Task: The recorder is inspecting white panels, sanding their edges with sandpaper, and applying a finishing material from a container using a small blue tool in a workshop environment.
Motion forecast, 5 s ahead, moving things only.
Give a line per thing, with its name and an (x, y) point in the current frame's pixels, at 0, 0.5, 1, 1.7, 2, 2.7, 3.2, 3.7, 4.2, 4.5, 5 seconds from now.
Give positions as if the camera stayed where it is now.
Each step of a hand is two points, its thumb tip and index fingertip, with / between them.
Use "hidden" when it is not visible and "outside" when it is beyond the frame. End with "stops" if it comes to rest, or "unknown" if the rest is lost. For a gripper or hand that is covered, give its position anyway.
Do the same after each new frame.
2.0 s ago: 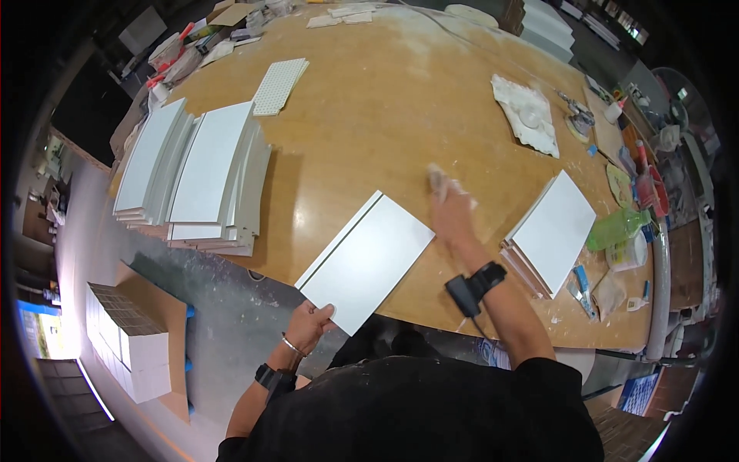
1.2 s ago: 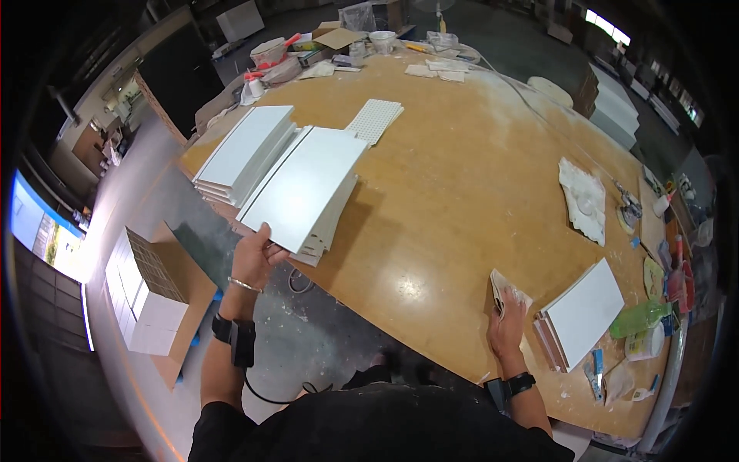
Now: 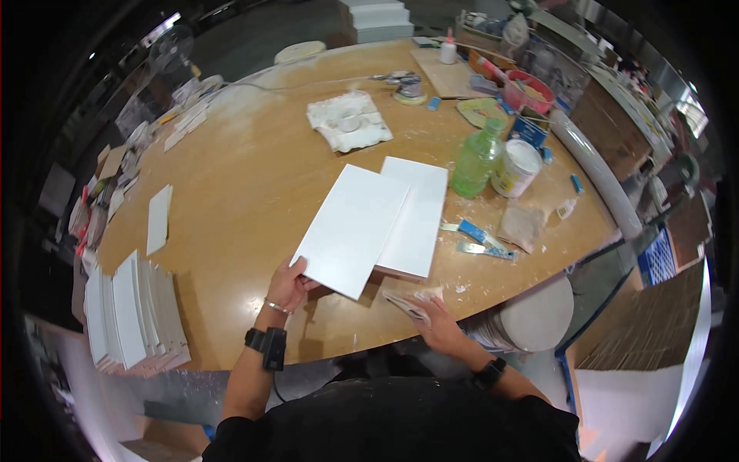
folded beige sandpaper: (411, 301) (259, 372) (254, 312) (311, 211) (245, 364) (291, 271) (322, 252) (371, 253) (400, 236) (304, 290) (277, 273)
white grooved panel: (352, 229) (273, 313) (266, 323) (247, 320) (258, 323) (254, 329) (134, 317) (127, 316) stops
white grooved panel: (416, 216) (416, 216) (416, 216) (416, 216) (416, 216) (416, 216) (416, 216) (416, 216) (370, 222) (289, 289) (271, 325)
left hand: (303, 258)/(310, 251) (252, 365)/(262, 354) (250, 367)/(260, 366) (256, 368)/(243, 351) (244, 367)/(255, 356) (258, 371)/(261, 362) (134, 362)/(153, 363) (293, 291)/(297, 291) (332, 257)/(338, 263) (250, 327)/(262, 326) (260, 383)/(229, 366)
right hand: (414, 326)/(410, 299) (278, 376)/(252, 370) (255, 321)/(245, 314) (308, 231)/(314, 214) (266, 361)/(238, 356) (303, 292)/(284, 270) (332, 272)/(319, 254) (372, 265)/(374, 251) (407, 265)/(403, 227) (323, 313)/(291, 287) (279, 285)/(269, 265)

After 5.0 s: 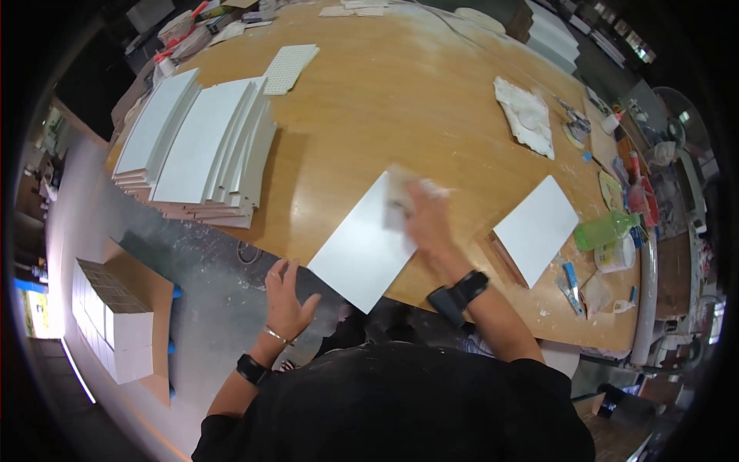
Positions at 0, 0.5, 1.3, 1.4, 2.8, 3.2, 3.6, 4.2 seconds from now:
folded beige sandpaper: (409, 199) (483, 189) (451, 196) (450, 196) (401, 252) (422, 170) (439, 181) (406, 190)
white grooved panel: (365, 243) (372, 227) (262, 156) (244, 147) (193, 131) stops
white grooved panel: (537, 229) (537, 229) (537, 229) (537, 229) (413, 222) (368, 241) (371, 235) (348, 237)
left hand: (314, 294)/(294, 260) (330, 280)/(324, 250) (218, 230)/(233, 218) (196, 214)/(216, 205) (343, 242)/(355, 246) (318, 277)/(311, 268) (342, 294)/(339, 260) (315, 274)/(326, 268)
right hand: (403, 210)/(405, 186) (464, 205)/(466, 194) (449, 215)/(449, 192) (448, 216)/(448, 192) (412, 281)/(396, 250) (406, 190)/(405, 166) (431, 201)/(427, 180) (401, 213)/(400, 187)

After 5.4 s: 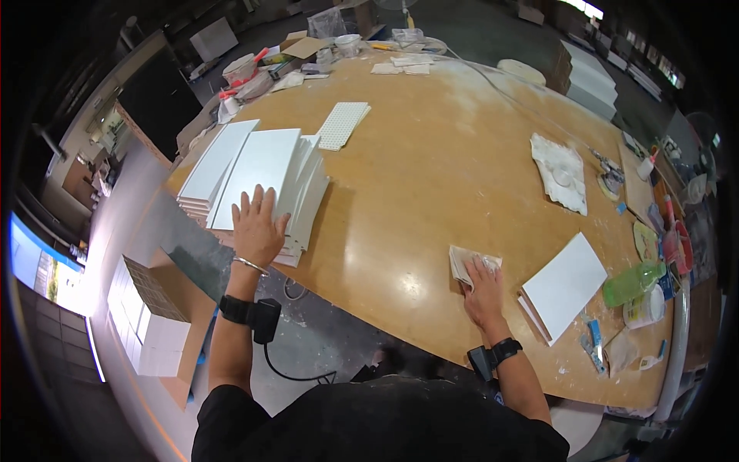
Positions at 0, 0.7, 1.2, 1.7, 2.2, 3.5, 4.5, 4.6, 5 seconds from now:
folded beige sandpaper: (472, 264) (610, 258) (542, 292) (474, 245) (446, 260) (483, 251) (494, 258) (494, 266) (563, 290)
white grooved panel: (565, 285) (565, 285) (525, 288) (423, 297) (412, 286) (393, 285) (255, 165) stops
left hand: (282, 214)/(268, 189) (450, 278)/(453, 265) (464, 276)/(469, 281) (365, 311)/(372, 304) (385, 342)/(386, 307) (359, 320)/(362, 311) (224, 209)/(231, 239) (251, 232)/(256, 258) (478, 288)/(475, 286)
right hand: (466, 284)/(468, 262) (593, 274)/(608, 255) (536, 310)/(548, 286) (473, 258)/(470, 243) (450, 277)/(448, 252) (477, 273)/(479, 249) (485, 277)/(489, 259) (486, 277)/(492, 265) (558, 301)/(569, 278)

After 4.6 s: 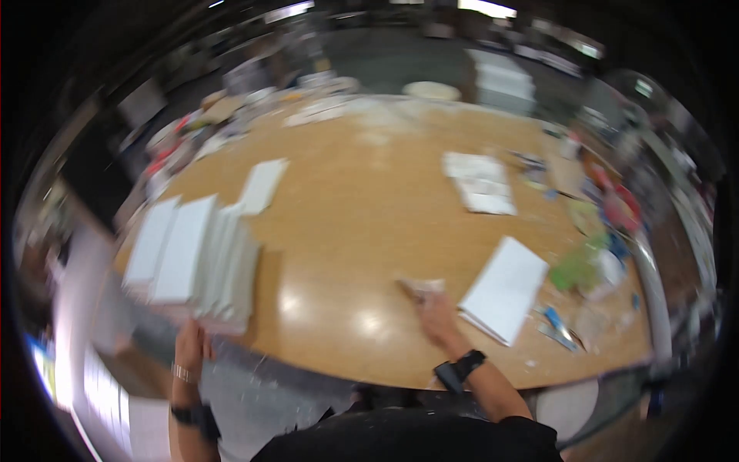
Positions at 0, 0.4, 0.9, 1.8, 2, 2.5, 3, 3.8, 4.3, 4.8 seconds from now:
folded beige sandpaper: (421, 290) (498, 290) (455, 290) (332, 324) (422, 264) (327, 355) (410, 271) (400, 285) stops
white grooved panel: (185, 248) (185, 248) (185, 248) (185, 248) (185, 248) (185, 248) (185, 248) (168, 261) (171, 260) (171, 253)
white grooved panel: (505, 289) (505, 289) (446, 292) (352, 340) (349, 339) (342, 321) (321, 324) (276, 298) stops
tall stack of white panels: (208, 268) (208, 268) (208, 268) (208, 268) (208, 268) (208, 268) (208, 268) (193, 278) (194, 273) (194, 269)
left hand: (189, 316)/(200, 338) (411, 315)/(409, 313) (397, 309)/(397, 309) (296, 370)/(303, 360) (299, 386)/(289, 364) (306, 358)/(322, 348) (304, 359)/(312, 350) (253, 326)/(212, 335) (244, 313)/(200, 329) (232, 315)/(197, 323)
right hand: (417, 303)/(420, 290) (497, 301)/(500, 277) (445, 315)/(449, 283) (339, 339)/(319, 319) (413, 274)/(418, 261) (338, 375)/(316, 346) (403, 288)/(406, 270) (400, 305)/(393, 285) (407, 306)/(398, 287) (406, 307)/(397, 288)

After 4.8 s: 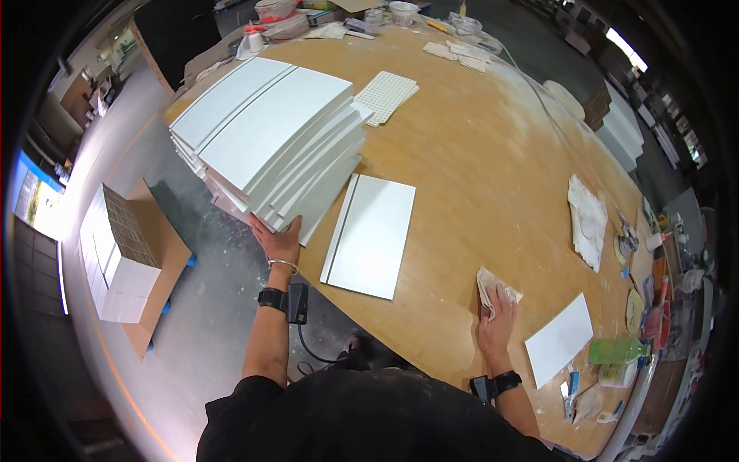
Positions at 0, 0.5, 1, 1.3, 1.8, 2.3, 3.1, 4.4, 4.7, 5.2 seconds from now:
folded beige sandpaper: (497, 290) (496, 291) (498, 291) (497, 291) (548, 324) (525, 380) (528, 310) (539, 322) (546, 323) (469, 314)
white grooved panel: (560, 340) (560, 340) (560, 340) (560, 340) (560, 340) (530, 332) (483, 323) (473, 336) (476, 334) (454, 317)
left hand: (300, 221)/(251, 212) (318, 235)/(268, 219) (305, 231)/(269, 217) (297, 232)/(261, 214) (488, 327)/(497, 302) (477, 357)/(494, 328) (425, 342)/(433, 309) (401, 372)/(413, 329) (429, 375)/(453, 350) (411, 335)/(419, 331)
right hand: (487, 311)/(491, 290) (485, 312)/(491, 290) (487, 313)/(491, 291) (481, 312)/(488, 291) (536, 331)/(533, 323) (496, 385)/(515, 365) (504, 313)/(510, 289) (522, 320)/(531, 305) (532, 319)/(540, 307) (442, 322)/(447, 295)

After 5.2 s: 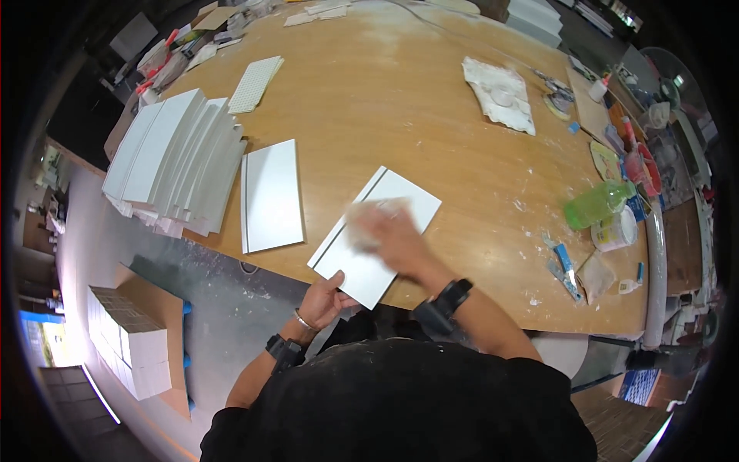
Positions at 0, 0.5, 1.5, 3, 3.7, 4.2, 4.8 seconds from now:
folded beige sandpaper: (378, 224) (448, 181) (452, 180) (452, 180) (452, 180) (452, 180) hidden
white grooved panel: (374, 236) (282, 192) (289, 186) (243, 186) (225, 183) hidden hidden
left hand: (341, 271)/(354, 265) (278, 231)/(295, 226) (188, 253)/(189, 250) (152, 240)/(164, 241) (184, 266)/(189, 272) (359, 336)/(357, 332) (416, 423)/(417, 419)
right hand: (369, 246)/(360, 218) (436, 199)/(439, 179) (303, 166)/(317, 143) (261, 185)/(272, 161) (259, 192)/(257, 175) (392, 361)/(397, 346) (307, 420)/(312, 419)

